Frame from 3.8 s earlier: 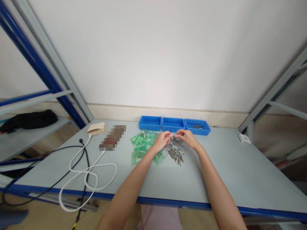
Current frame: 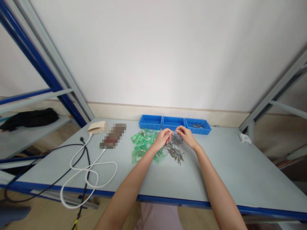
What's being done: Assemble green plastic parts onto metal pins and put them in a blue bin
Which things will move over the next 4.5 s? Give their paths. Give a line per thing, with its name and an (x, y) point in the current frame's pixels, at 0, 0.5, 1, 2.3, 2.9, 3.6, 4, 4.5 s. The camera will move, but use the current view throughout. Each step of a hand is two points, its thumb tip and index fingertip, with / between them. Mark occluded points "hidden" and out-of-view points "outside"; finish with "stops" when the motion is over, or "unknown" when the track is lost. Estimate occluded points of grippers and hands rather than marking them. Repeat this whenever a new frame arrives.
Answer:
metal pin: hidden hidden hidden (182, 137) (175, 134) stops
right hand: (176, 130)/(177, 133) (176, 129)/(176, 134) (176, 130)/(176, 133) (182, 138)/(182, 139) (176, 135)/(176, 137) (177, 131)/(178, 135) stops

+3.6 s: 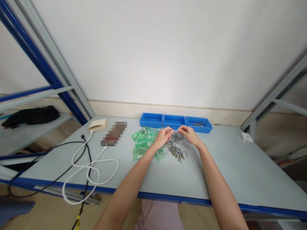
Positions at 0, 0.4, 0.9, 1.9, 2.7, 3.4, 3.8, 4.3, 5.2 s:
metal pin: hidden hidden hidden hidden (178, 147) (176, 135) (175, 131) (174, 130) (174, 129)
right hand: (178, 129)/(179, 133) (177, 130)/(178, 133) (176, 131)/(177, 134) (182, 150)/(180, 148) (180, 149)/(178, 148) (180, 139)/(178, 139) (178, 133)/(178, 134) (177, 129)/(179, 135) (177, 128)/(177, 133)

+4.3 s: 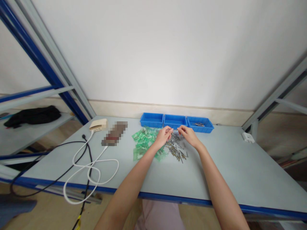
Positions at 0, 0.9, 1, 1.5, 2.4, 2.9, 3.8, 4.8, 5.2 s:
metal pin: (175, 130) (175, 129) (175, 130) (199, 124) hidden hidden hidden hidden hidden
metal pin: hidden hidden hidden hidden hidden (175, 137) (175, 130) stops
left hand: (174, 130)/(173, 133) (173, 128)/(172, 133) (174, 129)/(172, 133) (172, 128)/(173, 137) (173, 129)/(173, 137) (177, 135)/(174, 139) (172, 129)/(171, 135) (173, 129)/(173, 133) (172, 128)/(172, 133)
right hand: (178, 129)/(180, 135) (178, 128)/(178, 133) (178, 129)/(177, 131) (198, 123)/(199, 122) (178, 148)/(177, 148) (178, 139)/(177, 139) (178, 130)/(178, 135) (179, 127)/(178, 130) (178, 127)/(179, 132)

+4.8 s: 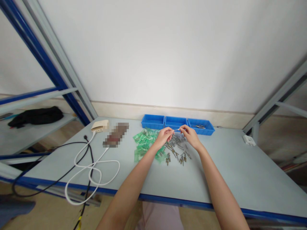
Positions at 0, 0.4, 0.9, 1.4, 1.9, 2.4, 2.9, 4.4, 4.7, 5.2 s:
metal pin: (177, 130) (176, 131) (176, 130) (195, 124) hidden hidden hidden hidden hidden hidden
metal pin: hidden hidden hidden hidden hidden (179, 141) (178, 135) (177, 132) (198, 125) hidden
right hand: (180, 128)/(179, 131) (180, 129)/(180, 134) (180, 130)/(179, 131) (198, 123)/(195, 128) (185, 151)/(183, 147) (180, 144)/(180, 145) (180, 135)/(182, 140) (179, 132)/(181, 138) (198, 123)/(196, 127) (196, 154)/(193, 149)

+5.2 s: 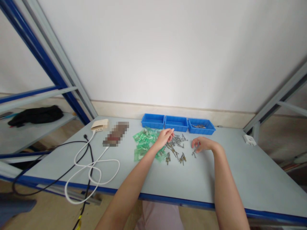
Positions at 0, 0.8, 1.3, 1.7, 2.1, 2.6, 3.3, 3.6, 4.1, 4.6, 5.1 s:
metal pin: (194, 151) (184, 139) (182, 136) (179, 134) (178, 131) (178, 132) (177, 131) (177, 131) (176, 131) (177, 131) (197, 125)
left hand: (174, 129)/(173, 137) (180, 137)/(178, 142) (181, 138)/(178, 141) (177, 133)/(174, 139) (176, 131)/(174, 133) (175, 130)/(174, 135) (175, 130)/(174, 135) (175, 130)/(172, 137) (175, 130)/(172, 137) (175, 129)/(172, 137) (174, 129)/(174, 130)
right hand: (197, 153)/(193, 149) (187, 139)/(187, 140) (183, 135)/(183, 136) (181, 134)/(182, 138) (180, 133)/(180, 135) (180, 130)/(181, 135) (179, 131)/(180, 135) (180, 130)/(181, 136) (179, 132)/(179, 135) (179, 131)/(180, 137) (197, 124)/(197, 126)

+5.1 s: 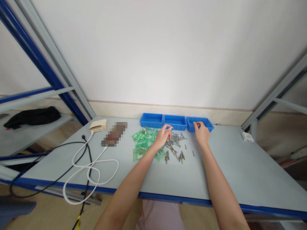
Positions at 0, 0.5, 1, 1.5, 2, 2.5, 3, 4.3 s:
metal pin: hidden hidden (175, 142) (174, 132) (175, 130) (175, 130) (174, 129) hidden
left hand: (172, 128)/(172, 129) (172, 128)/(173, 133) (173, 130)/(173, 135) (175, 132)/(174, 136) (173, 129)/(172, 133) (173, 129)/(171, 133) (173, 129)/(172, 131) (173, 129)/(172, 135)
right hand: (195, 123)/(195, 124) (185, 160)/(179, 152) (175, 142)/(177, 142) (176, 133)/(175, 133) (178, 130)/(176, 135) (177, 129)/(177, 133) (177, 130)/(177, 133) (185, 148)/(183, 148)

